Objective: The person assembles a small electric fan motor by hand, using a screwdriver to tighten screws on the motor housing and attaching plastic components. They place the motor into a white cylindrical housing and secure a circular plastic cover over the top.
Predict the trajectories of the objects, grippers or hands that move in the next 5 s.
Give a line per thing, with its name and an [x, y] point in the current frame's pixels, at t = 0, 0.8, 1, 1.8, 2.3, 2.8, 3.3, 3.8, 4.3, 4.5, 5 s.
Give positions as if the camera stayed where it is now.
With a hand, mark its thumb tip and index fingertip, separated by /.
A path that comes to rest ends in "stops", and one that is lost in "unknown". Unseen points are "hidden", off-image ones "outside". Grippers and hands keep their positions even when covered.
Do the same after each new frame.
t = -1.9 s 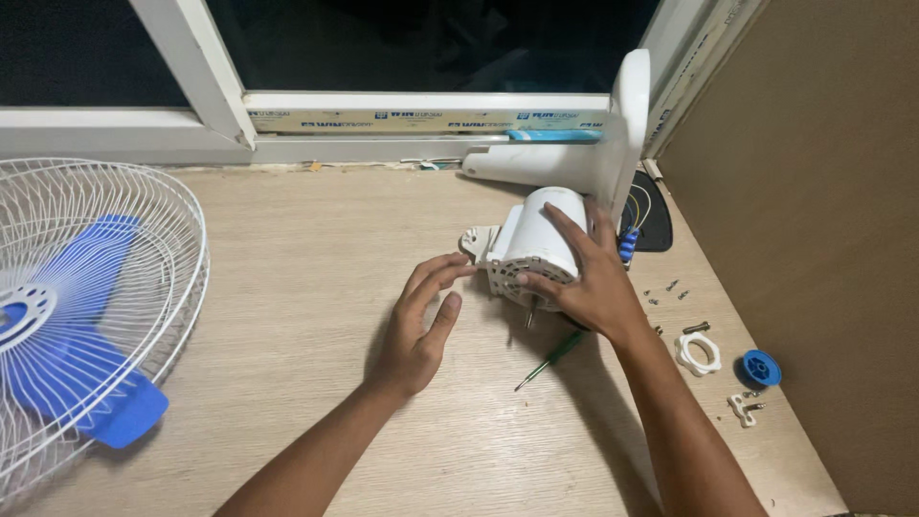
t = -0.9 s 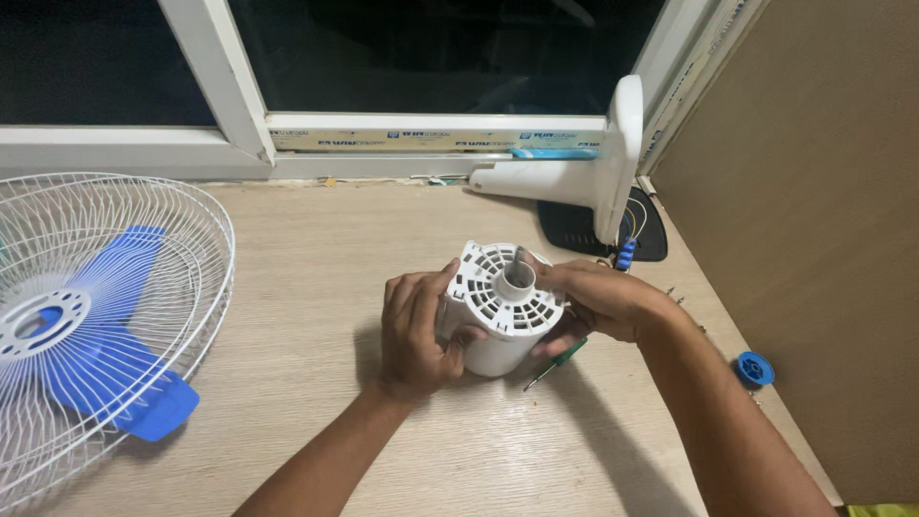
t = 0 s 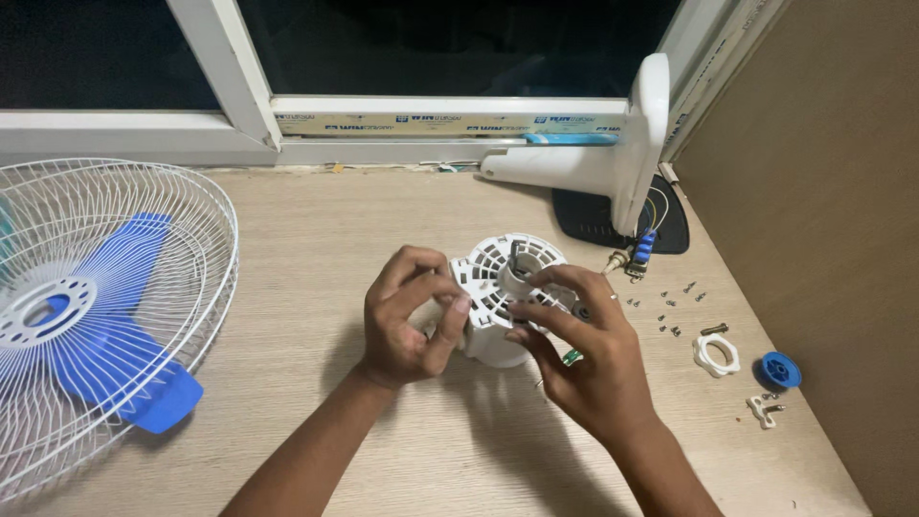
white cylindrical motor housing: [495, 346] [501, 344] [501, 343] [501, 343] [511, 333] [513, 332] [513, 333] stops
left hand: [463, 300]/[459, 302] [454, 291]/[497, 269] [469, 297]/[488, 246] [480, 304]/[488, 249] [456, 315]/[476, 245] [456, 295]/[477, 253] [465, 306]/[482, 251] [456, 300]/[475, 252] [398, 255]/[450, 280] [396, 256]/[436, 288] [410, 257]/[408, 293]
right hand: [511, 337]/[509, 308] [520, 338]/[513, 316] [516, 340]/[515, 320] [503, 335]/[519, 321] [521, 364]/[552, 271] [507, 340]/[572, 253] [506, 344]/[568, 254] [508, 350]/[574, 261] [607, 344]/[601, 326] [602, 350]/[591, 347] [579, 364]/[573, 362]

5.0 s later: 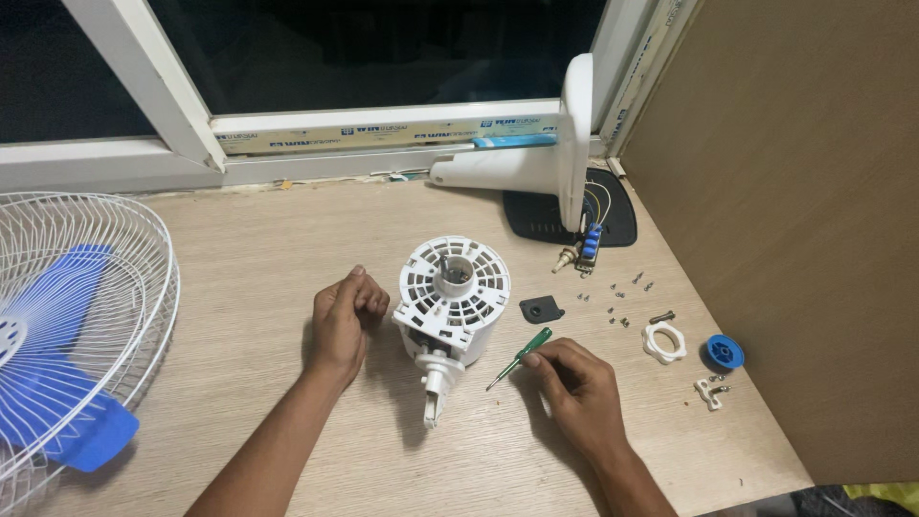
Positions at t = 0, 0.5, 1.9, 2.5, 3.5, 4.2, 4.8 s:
left hand: [356, 269]/[356, 306] [360, 265]/[360, 248] [385, 278]/[381, 275] [389, 280]/[386, 276] [396, 285]/[400, 283] [382, 315]/[382, 244] [374, 273]/[401, 262]

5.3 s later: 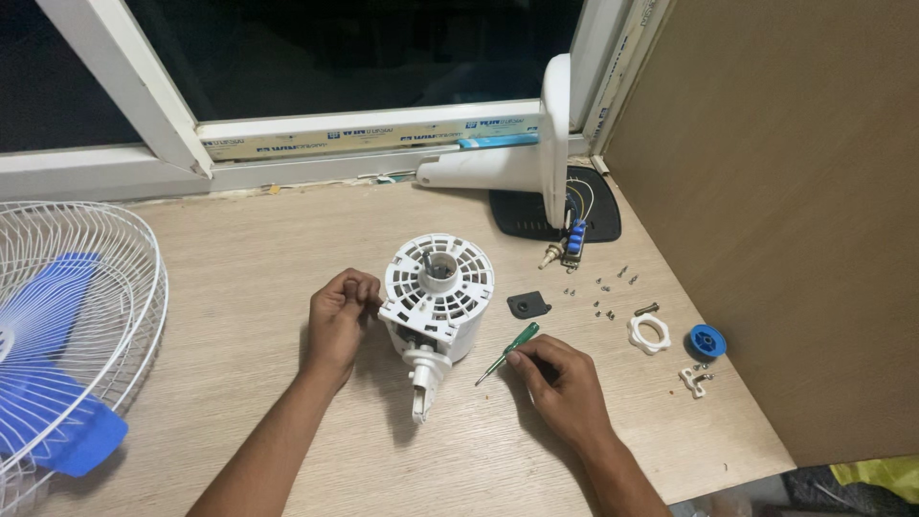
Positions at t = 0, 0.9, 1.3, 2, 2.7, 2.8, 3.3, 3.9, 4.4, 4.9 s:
white cylindrical motor housing: [451, 339] [448, 339] [445, 331] [426, 338] [433, 345] [428, 348] [430, 347] [421, 332] [416, 339] [417, 341]
round white vented plastic cover: [438, 284] [436, 287] [429, 287] [422, 292] [438, 296] [439, 298] [445, 298] [415, 285] stops
metal fan motor with white bracket: [438, 266] [437, 268] [434, 268] [432, 270] [441, 275] [443, 277] [443, 281] [411, 269] stops
green screwdriver: [510, 352] [510, 352] [510, 352] [510, 352] [510, 352] [510, 352] [510, 352] [564, 361] [456, 371] [462, 364]
left hand: [367, 291]/[368, 301] [372, 327]/[374, 247] [426, 344]/[396, 249] [427, 314]/[395, 256] [428, 365]/[387, 257] [438, 377]/[384, 251] [446, 377]/[409, 265] [445, 351]/[374, 259] [437, 364]/[394, 259] [446, 365]/[396, 267]
right hand: [512, 359]/[509, 359] [512, 357]/[508, 357] [438, 377]/[448, 263] [424, 361]/[445, 275] [460, 337]/[446, 268] [456, 330]/[444, 268] [550, 333]/[520, 312] [567, 384]/[558, 358] [451, 396]/[455, 372] [451, 368]/[454, 348]

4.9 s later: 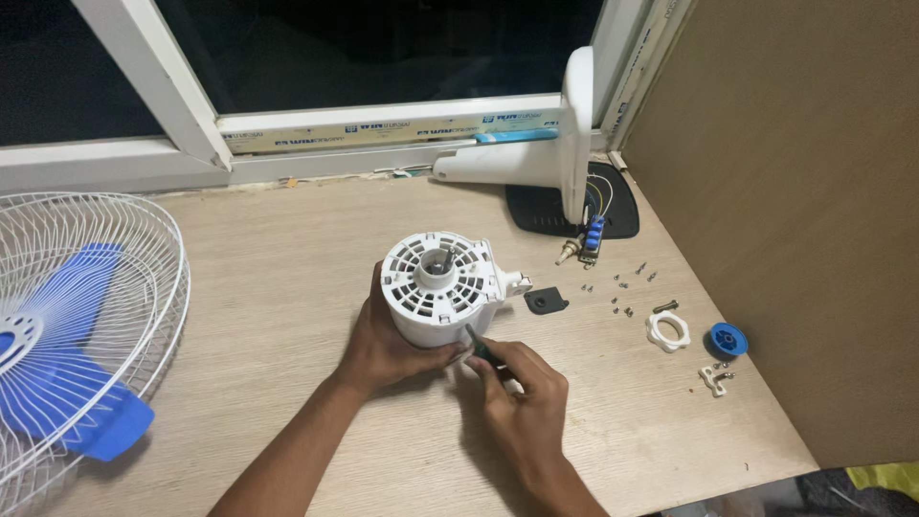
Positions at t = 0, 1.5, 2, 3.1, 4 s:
white cylindrical motor housing: [435, 332] [438, 333] [445, 333] [452, 338] [457, 341]
round white vented plastic cover: [437, 279] [440, 277] [447, 277] [455, 279] [457, 281]
metal fan motor with white bracket: [437, 263] [445, 260] [450, 260] [459, 260] [458, 263]
green screwdriver: [484, 352] [483, 360] [509, 357] [524, 333] [512, 376]
left hand: [465, 355]/[416, 258] [470, 358]/[418, 262] [477, 361]/[424, 266] [462, 361]/[425, 251] [459, 359]/[390, 246]
right hand: [470, 358]/[474, 338] [474, 376]/[483, 361] [493, 364]/[504, 352] [535, 348]/[526, 340] [503, 386]/[500, 376]

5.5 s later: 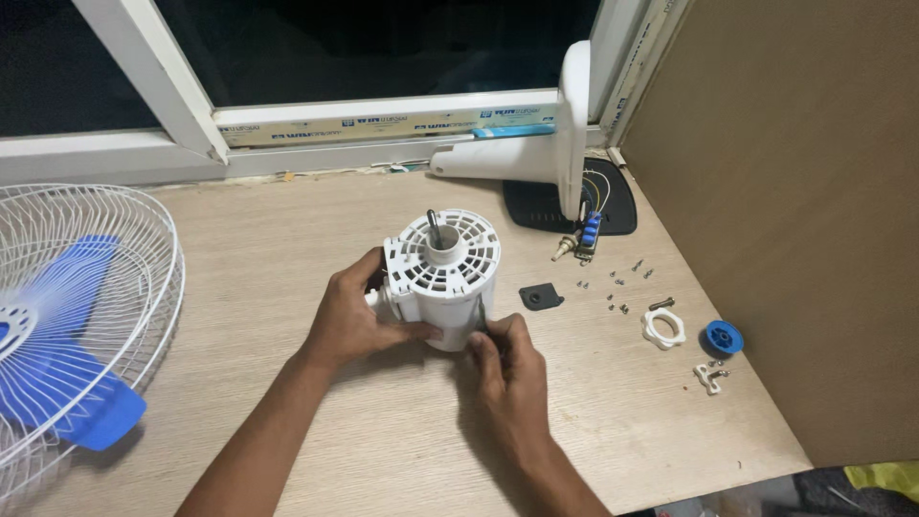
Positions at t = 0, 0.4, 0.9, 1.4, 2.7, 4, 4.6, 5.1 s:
round white vented plastic cover: [444, 256] [440, 258] [436, 254] [446, 257] [458, 257] [449, 215] [442, 209] [441, 215]
metal fan motor with white bracket: [439, 236] [430, 238] [428, 232] [449, 232] [441, 238] [447, 278] [433, 276] [436, 267]
green screwdriver: [484, 322] [491, 314] [487, 304] [514, 309] [526, 269] [492, 233] [453, 226] [479, 259]
left hand: [439, 337]/[416, 253] [435, 339]/[417, 254] [438, 337]/[420, 263] [441, 339]/[414, 255] [433, 306]/[379, 203] [401, 231]/[403, 243] [409, 222]/[402, 241] [413, 223]/[405, 245]
right hand: [476, 337]/[471, 344] [482, 317]/[491, 309] [493, 322]/[501, 317] [506, 314]/[515, 306] [534, 277]/[511, 285] [472, 245]/[465, 235] [452, 243]/[447, 243] [455, 250]/[431, 234]

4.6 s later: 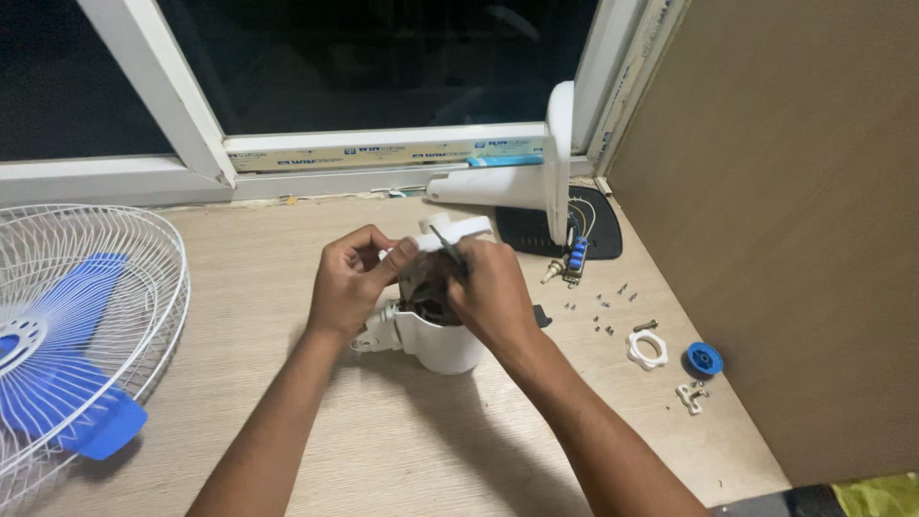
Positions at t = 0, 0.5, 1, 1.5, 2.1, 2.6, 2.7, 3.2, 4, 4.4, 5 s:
white cylindrical motor housing: [442, 342] [440, 351] [445, 344] [444, 336] [446, 328] [405, 323] [396, 307] [376, 269] [339, 262] stops
round white vented plastic cover: [441, 236] [438, 242] [456, 235] [464, 229] [457, 213] [415, 197] [397, 179] [388, 213] stops
metal fan motor with white bracket: [431, 299] [434, 290] [446, 282] [448, 275] [486, 262] [491, 278] [503, 276] [524, 293] [467, 322] [467, 325] [481, 372]
green screwdriver: [451, 251] [475, 283] [510, 278] [521, 258] [586, 185] [595, 195] [623, 185] [630, 233] [541, 284] [541, 294] hidden
left hand: [410, 247]/[403, 265] [414, 248]/[405, 269] [417, 372]/[293, 296] [446, 380]/[425, 314] [461, 376]/[426, 298] [432, 358]/[402, 292] [424, 348]/[393, 276] [384, 322]/[350, 255] [336, 309]/[313, 290] [409, 367]/[406, 297] [419, 379]/[424, 336]
right hand: [450, 268]/[445, 268] [452, 274]/[430, 259] [471, 262]/[451, 247] [479, 245]/[460, 234] [515, 160]/[499, 183] [518, 166]/[501, 185] [537, 157]/[517, 182] [556, 208]/[535, 227] [482, 272]/[472, 273] [479, 285]/[470, 285] [509, 395]/[494, 391]

